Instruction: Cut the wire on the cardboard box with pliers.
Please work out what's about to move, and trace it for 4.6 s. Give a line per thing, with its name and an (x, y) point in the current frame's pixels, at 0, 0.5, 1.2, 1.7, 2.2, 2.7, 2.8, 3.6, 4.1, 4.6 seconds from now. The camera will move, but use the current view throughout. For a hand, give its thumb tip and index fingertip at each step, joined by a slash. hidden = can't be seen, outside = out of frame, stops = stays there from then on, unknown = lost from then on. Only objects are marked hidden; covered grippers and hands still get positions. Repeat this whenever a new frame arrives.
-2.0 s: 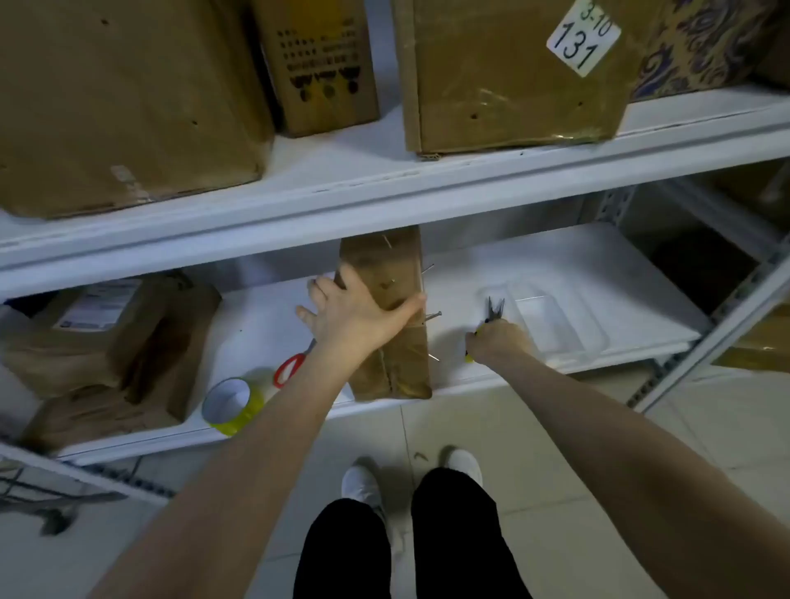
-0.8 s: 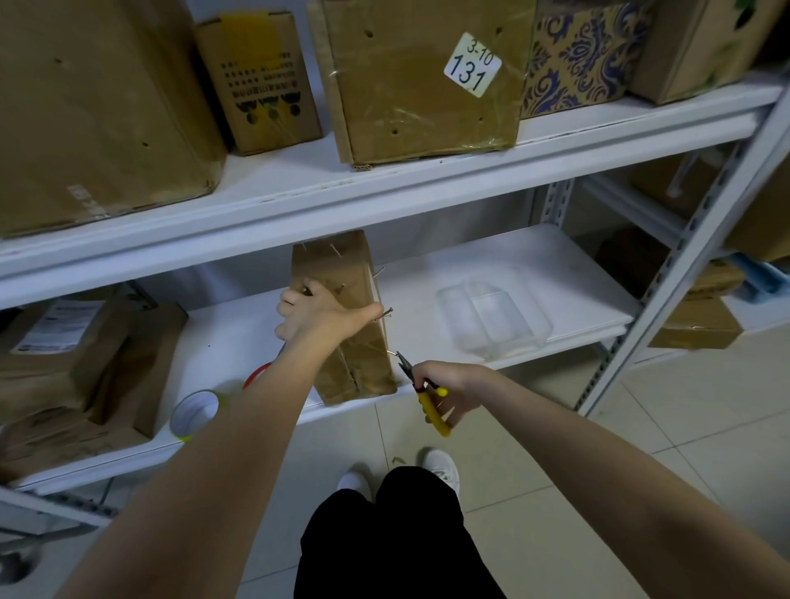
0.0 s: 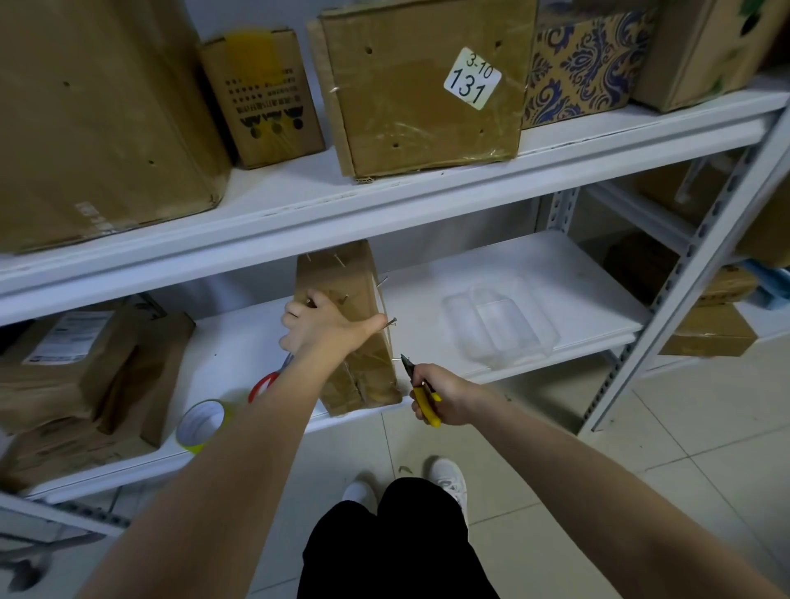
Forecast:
taped cardboard box with white label: (351, 326) (376, 325) (370, 326) (364, 328) (366, 328) (368, 328) (369, 328) (383, 330) (377, 328) (376, 327)
yellow-handled pliers: (421, 389) (499, 314) (442, 354) (445, 361) (432, 355) (434, 349) (439, 342) (518, 319) (456, 360) (434, 367)
short metal wire piece: (401, 358) (484, 296) (503, 312) stops
short metal wire piece: (391, 322) (391, 322) (391, 322) (391, 322) (391, 322) (406, 315) (416, 310) (469, 326) (495, 334) (495, 334)
left hand: (384, 314)/(313, 292) (409, 314)/(341, 283) (404, 307)/(336, 284) (405, 314)/(343, 296) (407, 315)/(340, 297) (406, 319)/(319, 273) (407, 318)/(318, 273) (419, 314)/(340, 261) (399, 323)/(329, 281) (403, 327)/(337, 277)
right hand: (416, 386)/(417, 391) (490, 331)/(497, 344) (434, 360)/(442, 365) (447, 388)/(452, 384) (431, 374)/(438, 378) (430, 371)/(440, 376) (440, 360)/(451, 367) (515, 338)/(545, 328) (442, 361)/(447, 368) (419, 354)/(422, 363)

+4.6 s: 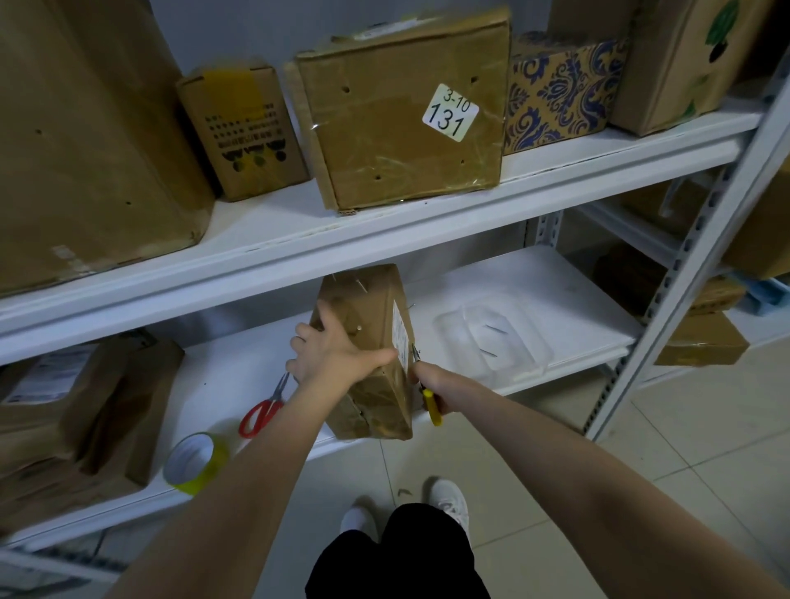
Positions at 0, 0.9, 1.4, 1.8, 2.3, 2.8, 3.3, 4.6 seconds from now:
yellow-handled pliers: (427, 390) (431, 394) (448, 366) (502, 331) (458, 342) (428, 345) (425, 354) (479, 345)
short metal wire piece: (416, 352) (431, 360) (440, 342) (488, 318) hidden hidden hidden hidden
right hand: (412, 378)/(415, 387) (418, 377)/(411, 383) (437, 366)/(433, 383) (497, 350)/(511, 355) (455, 362)/(475, 359) (418, 359)/(427, 366) (413, 352)/(416, 358) (477, 363)/(495, 360)

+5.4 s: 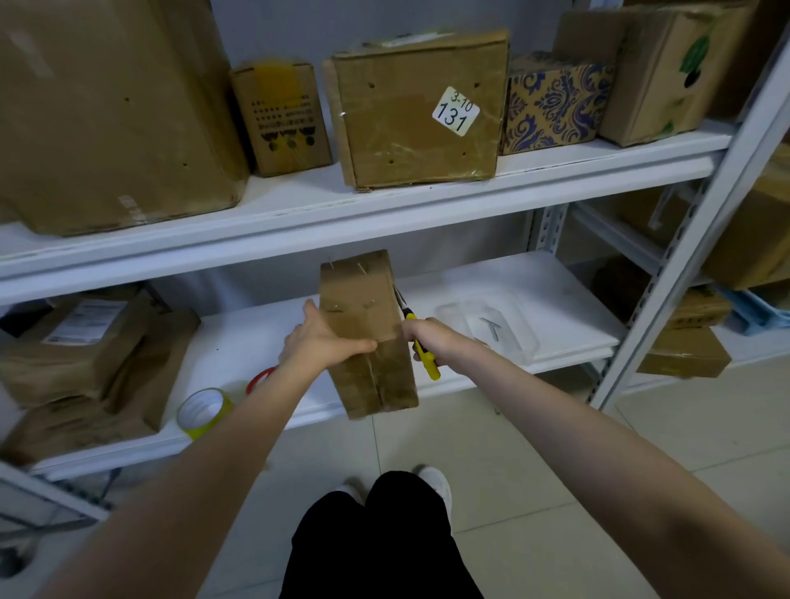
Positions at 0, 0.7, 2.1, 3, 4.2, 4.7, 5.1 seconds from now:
yellow-handled pliers: (415, 330) (411, 317) (489, 323) (438, 329) (414, 311) (405, 312) (396, 304)
short metal wire piece: (362, 267) (362, 267) (362, 267) (362, 267) (362, 267) (362, 267) (374, 289)
left hand: (378, 338)/(317, 304) (376, 341)/(334, 304) (395, 326)/(347, 307) (321, 302)/(294, 302) (340, 356)/(291, 289) (347, 353)/(289, 289) (345, 361)/(299, 292)
right hand: (402, 335)/(406, 342) (410, 333)/(433, 306) (488, 341)/(496, 347) (431, 330)/(425, 332) (413, 330)/(438, 303) (407, 329)/(430, 298) (400, 327)/(411, 328)

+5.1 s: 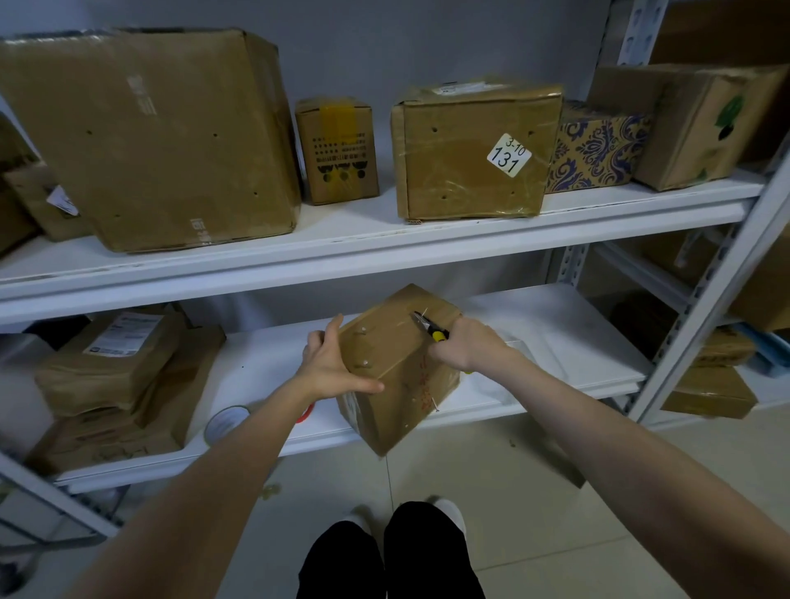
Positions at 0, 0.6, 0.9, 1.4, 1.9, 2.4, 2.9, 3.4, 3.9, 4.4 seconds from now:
taped cardboard box with white label: (396, 366) (409, 358) (416, 351) (419, 351) (414, 352) (411, 353) (412, 353) (412, 355) (416, 351) (416, 350)
yellow-handled pliers: (436, 331) (501, 328) (529, 358) (506, 349) (437, 330) (416, 329) (418, 330) (474, 314) (552, 359) (516, 357)
short metal wire piece: (420, 315) (508, 306) (538, 341) hidden hidden hidden hidden hidden hidden hidden
short metal wire piece: (362, 330) (362, 330) (362, 330) (362, 330) (362, 330) (362, 330) (395, 317) (464, 295) (555, 349) hidden
left hand: (383, 384)/(339, 314) (416, 365)/(355, 308) (431, 357)/(362, 309) (436, 354)/(365, 312) (430, 361)/(363, 324) (431, 362)/(368, 327) (431, 363)/(370, 327) (433, 359)/(366, 325) (443, 355)/(374, 319) (443, 365)/(384, 324)
right hand: (440, 354)/(451, 355) (500, 346)/(511, 352) (531, 375)/(536, 378) (501, 366)/(520, 360) (441, 351)/(456, 339) (423, 346)/(437, 340) (427, 348)/(441, 342) (476, 338)/(496, 337) (552, 374)/(559, 382) (513, 376)/(528, 378)

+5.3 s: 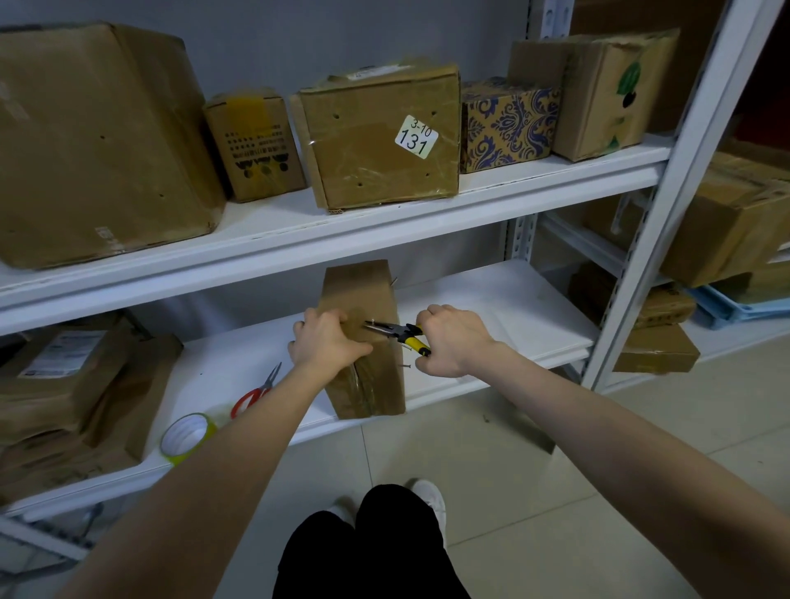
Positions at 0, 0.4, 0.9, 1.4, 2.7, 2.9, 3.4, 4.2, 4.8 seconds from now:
taped cardboard box with white label: (363, 338) (363, 339) (363, 338) (366, 333) (346, 338) (346, 338) (354, 337) (361, 338) (361, 337)
yellow-handled pliers: (409, 336) (410, 336) (442, 316) (492, 340) (402, 349) (395, 349) (408, 349) (489, 343) (455, 372)
short metal wire piece: (372, 324) (376, 320) (413, 297) (480, 327) hidden hidden hidden hidden hidden
short metal wire piece: hidden hidden (406, 331) (406, 331) (381, 321) (381, 320) (393, 326) (481, 329) hidden
left hand: (372, 342)/(345, 316) (365, 339)/(347, 316) (390, 327)/(347, 318) (403, 328)/(338, 310) (368, 319)/(297, 318) (369, 319)/(300, 318) (385, 325)/(315, 317) (395, 332)/(329, 315) (398, 330)/(326, 314)
right hand: (418, 352)/(425, 330) (418, 362)/(431, 356) (448, 341)/(465, 336) (497, 355)/(505, 356) (398, 365)/(414, 370) (389, 360)/(404, 368) (404, 365)/(421, 367) (491, 357)/(500, 360) (449, 380)/(461, 384)

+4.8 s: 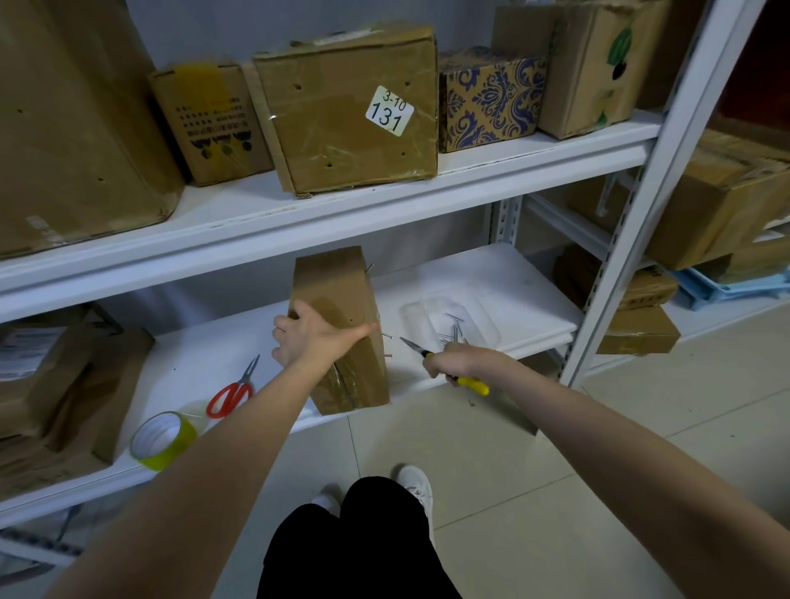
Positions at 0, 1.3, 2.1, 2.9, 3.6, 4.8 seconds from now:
yellow-handled pliers: (438, 363) (408, 381) (462, 356) (427, 320) (393, 314) (474, 328)
short metal wire piece: (388, 356) (383, 353) (433, 329) hidden hidden hidden
short metal wire piece: (369, 268) (369, 268) (369, 268) (373, 273) (376, 278) (460, 317)
left hand: (377, 322)/(302, 306) (372, 323)/(301, 309) (373, 327)/(306, 306) (359, 315)/(300, 285) (356, 317)/(308, 292) (355, 318)/(307, 291)
right hand: (432, 372)/(445, 375) (399, 382)/(401, 384) (451, 358)/(455, 362) (419, 338)/(436, 342) (387, 326)/(397, 335) (471, 333)/(482, 348)

